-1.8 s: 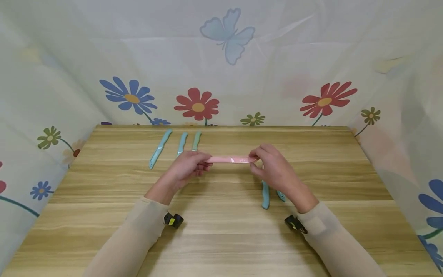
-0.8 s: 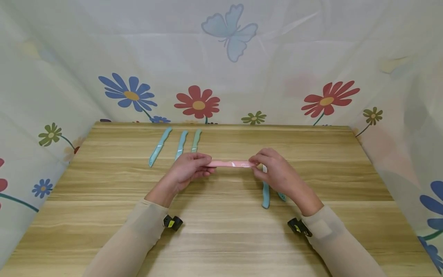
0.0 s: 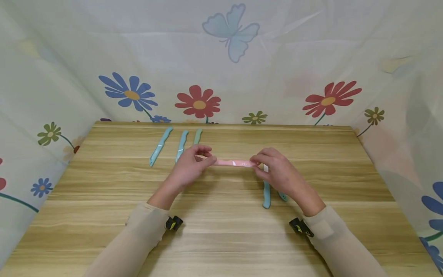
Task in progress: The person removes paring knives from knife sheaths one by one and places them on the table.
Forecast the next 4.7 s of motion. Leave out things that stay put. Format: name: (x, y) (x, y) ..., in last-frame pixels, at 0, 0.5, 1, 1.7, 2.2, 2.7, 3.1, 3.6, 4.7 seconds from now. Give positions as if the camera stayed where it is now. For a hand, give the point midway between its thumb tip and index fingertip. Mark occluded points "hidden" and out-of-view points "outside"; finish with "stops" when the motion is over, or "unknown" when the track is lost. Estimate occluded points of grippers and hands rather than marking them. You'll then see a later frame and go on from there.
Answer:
pink-handled paring knife: (225, 162) (225, 163) (226, 164) (226, 165) (227, 165) (228, 167) (230, 170) (232, 174) (232, 175)
pink knife sheath: (244, 163) (244, 163) (243, 164) (244, 165) (244, 166) (245, 167) (246, 171) (241, 175) (240, 176)
left hand: (210, 153) (219, 159) (221, 165) (221, 166) (222, 166) (222, 168) (225, 171) (227, 173) (227, 174)
right hand: (247, 165) (247, 165) (245, 166) (244, 167) (244, 167) (243, 166) (239, 170) (236, 174) (235, 175)

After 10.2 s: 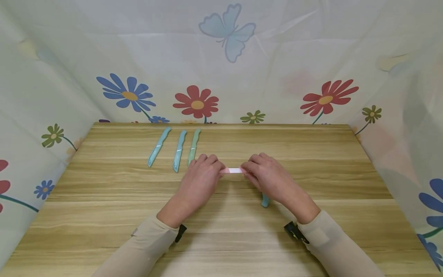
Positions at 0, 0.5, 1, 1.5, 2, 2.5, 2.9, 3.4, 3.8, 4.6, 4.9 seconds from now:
pink-handled paring knife: (226, 170) (225, 170) (224, 170) (223, 170) (222, 168) (222, 168) (221, 167) (219, 167) (218, 166) (219, 166) (223, 166)
pink knife sheath: (244, 171) (244, 171) (245, 170) (245, 170) (247, 168) (247, 168) (248, 167) (249, 165) (251, 164) (256, 160) (255, 160)
left hand: (221, 172) (220, 171) (220, 171) (220, 170) (219, 169) (219, 169) (218, 169) (216, 167) (214, 167) (214, 168) (218, 167)
right hand: (238, 172) (238, 171) (239, 171) (239, 170) (240, 169) (241, 169) (242, 169) (244, 166) (246, 165) (249, 160) (247, 158)

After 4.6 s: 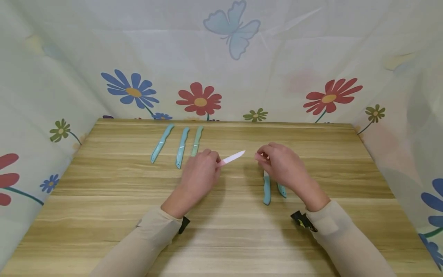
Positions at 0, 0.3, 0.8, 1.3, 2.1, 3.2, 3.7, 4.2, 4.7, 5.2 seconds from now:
pink-handled paring knife: (221, 163) (227, 164) (232, 167) (242, 173) (251, 168) (252, 171) (250, 192) stops
pink knife sheath: (258, 158) (258, 158) (257, 161) (259, 181) hidden (258, 187) stops
left hand: (217, 165) (221, 164) (226, 167) (234, 169) (242, 174) (243, 182) (238, 170) (228, 161) (209, 150) (196, 136)
right hand: (251, 157) (249, 156) (249, 158) (251, 164) (250, 175) (252, 172) (249, 163) (242, 160) (233, 160) (225, 158)

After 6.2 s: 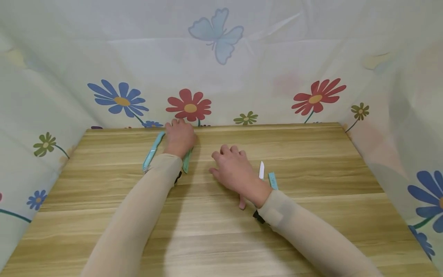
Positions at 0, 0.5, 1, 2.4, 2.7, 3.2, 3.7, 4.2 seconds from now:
green paring knife with sheath: (188, 154) (190, 153) (196, 153) (199, 147) (205, 150) (215, 157) (220, 161) (217, 162)
left hand: (186, 132) (186, 134) (185, 135) (193, 131) (192, 132) (196, 136) (198, 141) (198, 146)
right hand: (208, 164) (205, 163) (202, 169) (214, 164) (218, 162) (226, 161) (233, 162) (235, 162)

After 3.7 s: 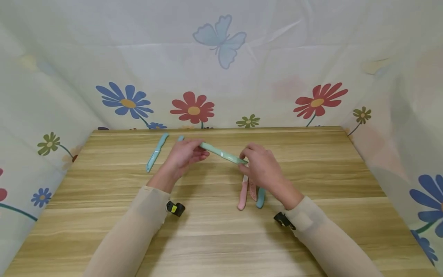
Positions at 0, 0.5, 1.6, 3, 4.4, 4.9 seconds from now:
green paring knife with sheath: (220, 153) (222, 156) (225, 157) (225, 157) (223, 161) (224, 164)
left hand: (201, 142) (201, 147) (203, 153) (212, 151) (214, 163) (215, 166)

